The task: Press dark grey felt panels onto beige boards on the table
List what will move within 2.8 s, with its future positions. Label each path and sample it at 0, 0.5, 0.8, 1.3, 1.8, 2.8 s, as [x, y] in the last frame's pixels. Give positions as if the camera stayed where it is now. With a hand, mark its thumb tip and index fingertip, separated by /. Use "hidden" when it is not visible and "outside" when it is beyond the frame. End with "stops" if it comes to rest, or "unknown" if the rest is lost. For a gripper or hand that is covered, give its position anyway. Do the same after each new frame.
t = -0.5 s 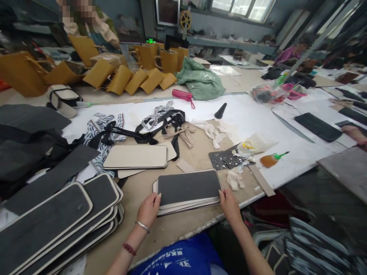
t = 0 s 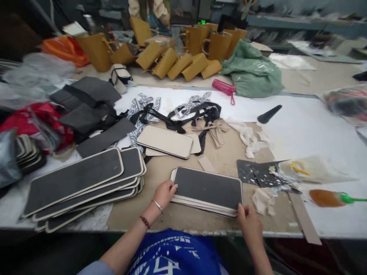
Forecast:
left hand: [175, 186]/[172, 192] [175, 188]/[172, 192] [175, 188]/[172, 193] [177, 187]/[172, 193] [177, 188]/[172, 193] [169, 187]/[167, 181]

